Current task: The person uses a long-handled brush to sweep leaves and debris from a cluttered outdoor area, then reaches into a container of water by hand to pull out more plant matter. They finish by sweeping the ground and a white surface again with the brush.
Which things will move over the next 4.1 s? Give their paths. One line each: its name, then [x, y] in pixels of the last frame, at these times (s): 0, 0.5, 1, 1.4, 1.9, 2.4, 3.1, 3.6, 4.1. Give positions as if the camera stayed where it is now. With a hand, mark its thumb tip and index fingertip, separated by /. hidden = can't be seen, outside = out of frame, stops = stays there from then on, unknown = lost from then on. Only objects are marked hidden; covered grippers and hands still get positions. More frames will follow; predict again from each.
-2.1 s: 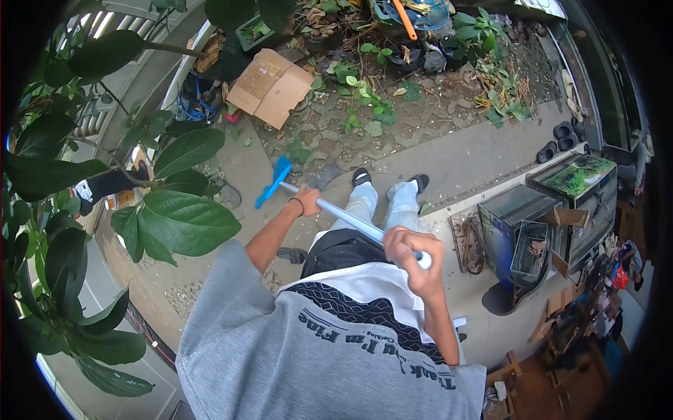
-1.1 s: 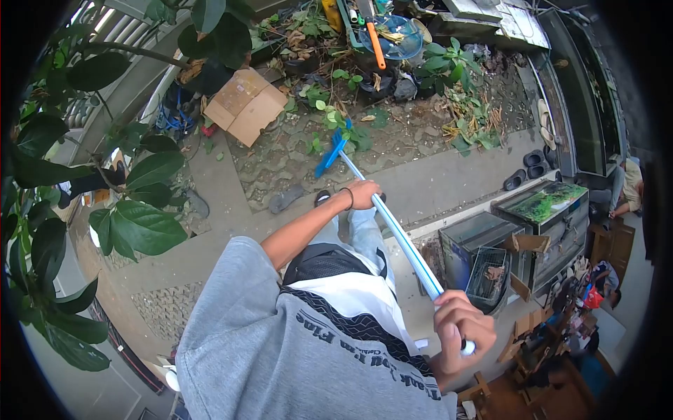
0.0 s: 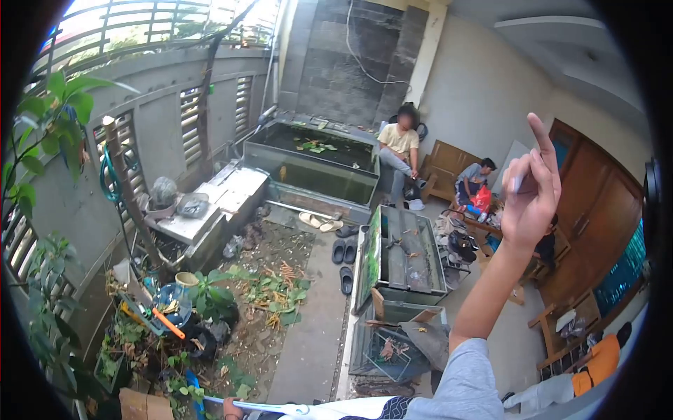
blue long-handled broom: [240, 404] [235, 404] [234, 406] [231, 404] [241, 399] [264, 393] [256, 401] [255, 407] [263, 395]
small bunch of loose green leaves: [238, 375] [238, 375] [238, 375] [238, 375] [238, 375] [238, 375] [238, 375] [238, 375] [219, 402]
left hand: [243, 400]/[239, 399] [239, 401]/[235, 402] [236, 401]/[232, 402] [237, 400]/[232, 402] [244, 398]/[238, 400] [270, 399]/[268, 395] [264, 400]/[257, 404] [272, 404]/[267, 404] [290, 388]/[286, 385]
right hand: [540, 159]/[535, 123] [604, 318]/[631, 240] [534, 273]/[536, 231] [305, 382]/[296, 372] [279, 411]/[281, 412] [321, 396]/[336, 401] [289, 409]/[302, 409] [310, 415]/[319, 413] outside

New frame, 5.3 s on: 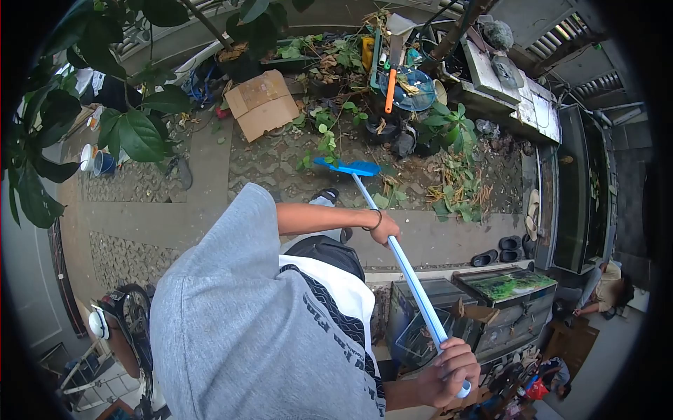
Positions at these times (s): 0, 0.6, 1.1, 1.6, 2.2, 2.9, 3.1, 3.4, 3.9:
blue long-handled broom: [389, 236] [420, 211] [453, 204] [479, 220] stops
left hand: [385, 248]/[392, 248] [413, 224]/[419, 223] [432, 225]/[451, 218] [342, 149]/[334, 146] [357, 149]/[353, 150] [347, 162]/[342, 163] [353, 156]/[348, 159] [349, 163]/[344, 166] [343, 164]/[340, 164]
right hand: [464, 371]/[448, 378] [457, 312]/[448, 322] [546, 328]/[525, 342] [550, 293]/[536, 293] [569, 261]/[558, 266] [565, 274]/[551, 279] [568, 269]/[555, 275] [572, 259]/[561, 265] [574, 256]/[562, 262]

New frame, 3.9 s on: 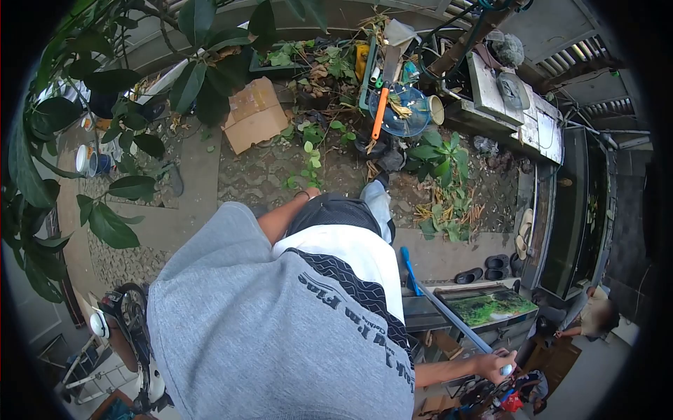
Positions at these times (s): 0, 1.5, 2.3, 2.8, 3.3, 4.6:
blue long-handled broom: [433, 300] [432, 301] [436, 304] [437, 298] [435, 279] [384, 230]
left hand: [321, 201]/[319, 199] [327, 202]/[321, 201] [329, 196]/[323, 196] [321, 195]/[316, 194] [359, 179]/[354, 180] [381, 230]/[381, 227]
right hand: [520, 353]/[507, 354] [517, 356]/[507, 355] [517, 362]/[505, 361] [523, 350]/[509, 351] [536, 391]/[521, 388] [459, 325]/[454, 338]

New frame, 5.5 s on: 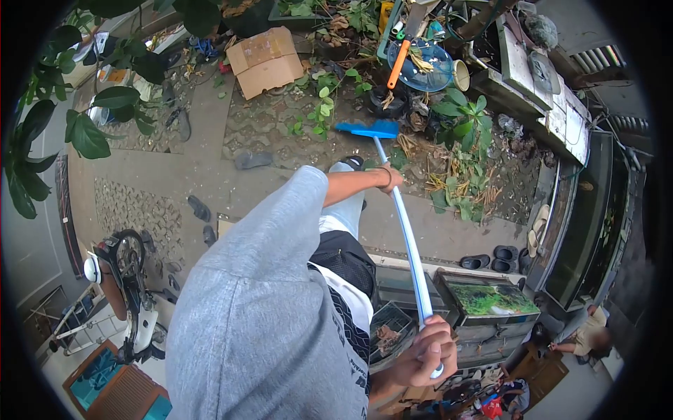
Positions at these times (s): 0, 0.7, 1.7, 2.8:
blue long-handled broom: [395, 192] [390, 216] [523, 261] [521, 253]
left hand: [387, 196]/[392, 195] [385, 220]/[386, 214] [489, 253]/[489, 251] [481, 244]/[482, 239]
right hand: [438, 342]/[427, 353] [521, 356]/[498, 363] [578, 372]/[570, 376] [585, 341]/[577, 346]

